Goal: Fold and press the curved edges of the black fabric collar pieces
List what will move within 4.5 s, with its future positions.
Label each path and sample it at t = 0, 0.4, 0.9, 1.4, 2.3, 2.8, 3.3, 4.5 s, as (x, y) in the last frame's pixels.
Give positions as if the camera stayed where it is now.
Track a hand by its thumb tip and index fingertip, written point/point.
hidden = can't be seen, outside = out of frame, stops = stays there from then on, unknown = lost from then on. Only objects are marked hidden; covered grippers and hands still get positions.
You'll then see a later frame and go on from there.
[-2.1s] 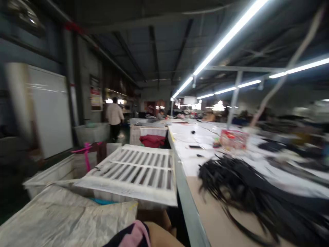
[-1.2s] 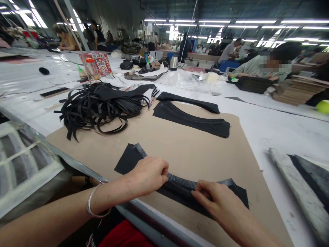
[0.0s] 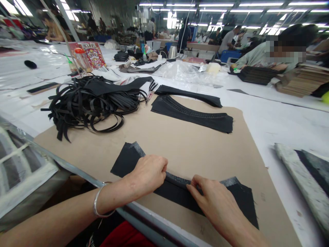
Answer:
thin black strip: (176, 183) (175, 183) (175, 182) (175, 183) (178, 182) (185, 185) (178, 183) (178, 185)
left hand: (162, 170)/(163, 175) (161, 170)/(162, 175) (161, 170)/(162, 176) (161, 170)/(161, 176) (165, 172)/(175, 170) (172, 192)/(188, 188) (176, 195)/(192, 189) (191, 200)/(209, 190)
right hand: (192, 184)/(193, 192) (191, 183)/(192, 191) (190, 182)/(191, 191) (190, 183)/(192, 191) (192, 185)/(195, 179) (208, 188)/(214, 196) (212, 188)/(215, 194) (233, 189)/(236, 190)

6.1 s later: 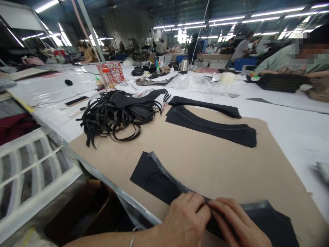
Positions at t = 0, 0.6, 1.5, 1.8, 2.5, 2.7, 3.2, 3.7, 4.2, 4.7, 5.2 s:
black curved fabric collar piece: (206, 213) (206, 213) (206, 213) (206, 213) (206, 213) (206, 213) (206, 213) (206, 213) (206, 213) (186, 200) (185, 200)
thin black strip: (207, 205) (198, 200) (196, 199) (194, 197) (192, 197) (189, 195) (186, 193) (184, 192) (183, 191) hidden hidden
left hand: (206, 219)/(209, 212) (165, 174)/(169, 172) (165, 172)/(165, 166) (155, 161)/(156, 158) (155, 161)/(155, 156) (155, 161)/(155, 154) (149, 156)/(155, 153) (147, 155)/(152, 157) (145, 160)/(153, 160) (150, 156)/(156, 153) (150, 155)/(153, 157)
right hand: (220, 217)/(209, 207) (206, 212)/(189, 194) (186, 202)/(170, 181) (178, 196)/(165, 176) (176, 193)/(164, 176) (166, 184)/(156, 165) (163, 182)/(156, 165) (161, 178)/(155, 165) (160, 179)/(154, 165) (156, 162)/(157, 157) (158, 160)/(155, 160)

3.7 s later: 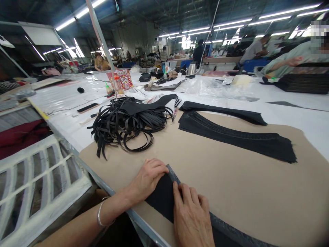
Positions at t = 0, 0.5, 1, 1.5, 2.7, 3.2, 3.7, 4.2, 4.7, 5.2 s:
black curved fabric collar piece: (217, 235) (217, 235) (216, 232) (216, 233) (214, 228) (215, 229) (219, 239) (218, 239) (217, 241) (218, 243)
left hand: (165, 172)/(170, 174) (162, 177)/(171, 177) (168, 172)/(174, 169) (167, 171)/(171, 173) (157, 177)/(167, 177) (152, 179)/(162, 180) (170, 181)/(178, 179) (174, 181)/(182, 190) (173, 182)/(183, 191) (177, 186)/(185, 194)
right hand: (182, 202)/(174, 183) (182, 202)/(172, 183) (175, 179)/(176, 173) (177, 178)/(173, 177) (177, 188)/(169, 172) (173, 185)/(164, 167) (180, 193)/(177, 181) (189, 198)/(184, 194) (189, 198)/(186, 195) (192, 203)/(188, 199)

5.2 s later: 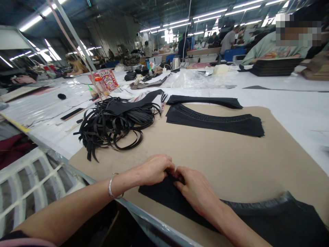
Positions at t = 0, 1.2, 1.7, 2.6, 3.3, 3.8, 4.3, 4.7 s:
black curved fabric collar piece: (207, 213) (214, 216) (216, 218) (215, 221) (219, 230) (218, 232) (217, 233) (222, 236)
left hand: (166, 173)/(173, 178) (164, 188)/(180, 183) (164, 189)/(181, 185) (180, 209)/(186, 193) (191, 199)/(199, 200) (192, 201)/(202, 204) (196, 202)/(206, 211) (202, 209)/(210, 215)
right hand: (180, 184)/(176, 182) (192, 193)/(186, 197) (199, 198)/(192, 202) (200, 201)/(194, 203) (209, 208)/(207, 204) (218, 212)/(213, 209) (220, 216)/(215, 218) (227, 219)/(221, 226)

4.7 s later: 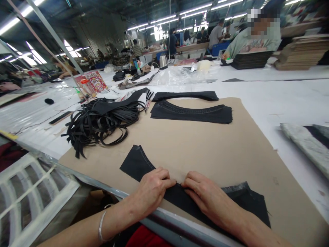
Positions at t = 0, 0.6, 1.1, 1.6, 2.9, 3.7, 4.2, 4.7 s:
black curved fabric collar piece: (182, 200) (184, 201) (186, 202) (188, 203) (173, 201) (176, 202) (176, 201) (174, 199)
left hand: (169, 183)/(178, 187) (166, 195)/(183, 188) (173, 193)/(190, 186) (169, 207)/(182, 192) (178, 194)/(188, 192) (191, 204)/(201, 198) (191, 209)/(206, 199) (195, 213)/(218, 203)
right hand: (188, 188)/(183, 193) (197, 193)/(192, 199) (202, 196)/(197, 200) (202, 196)/(197, 202) (190, 198)/(189, 197) (211, 202)/(209, 208) (225, 207)/(221, 213) (239, 212)/(229, 211)

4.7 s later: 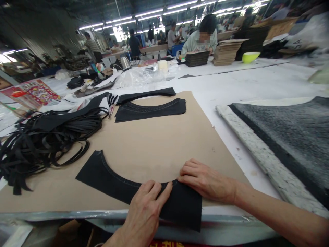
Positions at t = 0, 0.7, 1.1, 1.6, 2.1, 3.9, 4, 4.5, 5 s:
black curved fabric collar piece: (135, 194) (134, 195) (133, 195) (132, 194) (143, 197) (138, 150) (144, 125) (144, 108) (158, 112)
left hand: (155, 199)/(172, 183) (165, 195)/(180, 179) (170, 193)/(182, 180) (173, 191)/(186, 176) (178, 207)/(178, 183) (104, 144)/(103, 144) (109, 121)/(107, 123) (134, 116)/(135, 112) unknown
right hand: (185, 183)/(181, 186) (190, 181)/(182, 182) (199, 181)/(187, 178) (207, 178)/(189, 172) (209, 188)/(186, 177) (178, 127)/(172, 134) (176, 110)/(172, 116) (179, 111)/(175, 111) outside

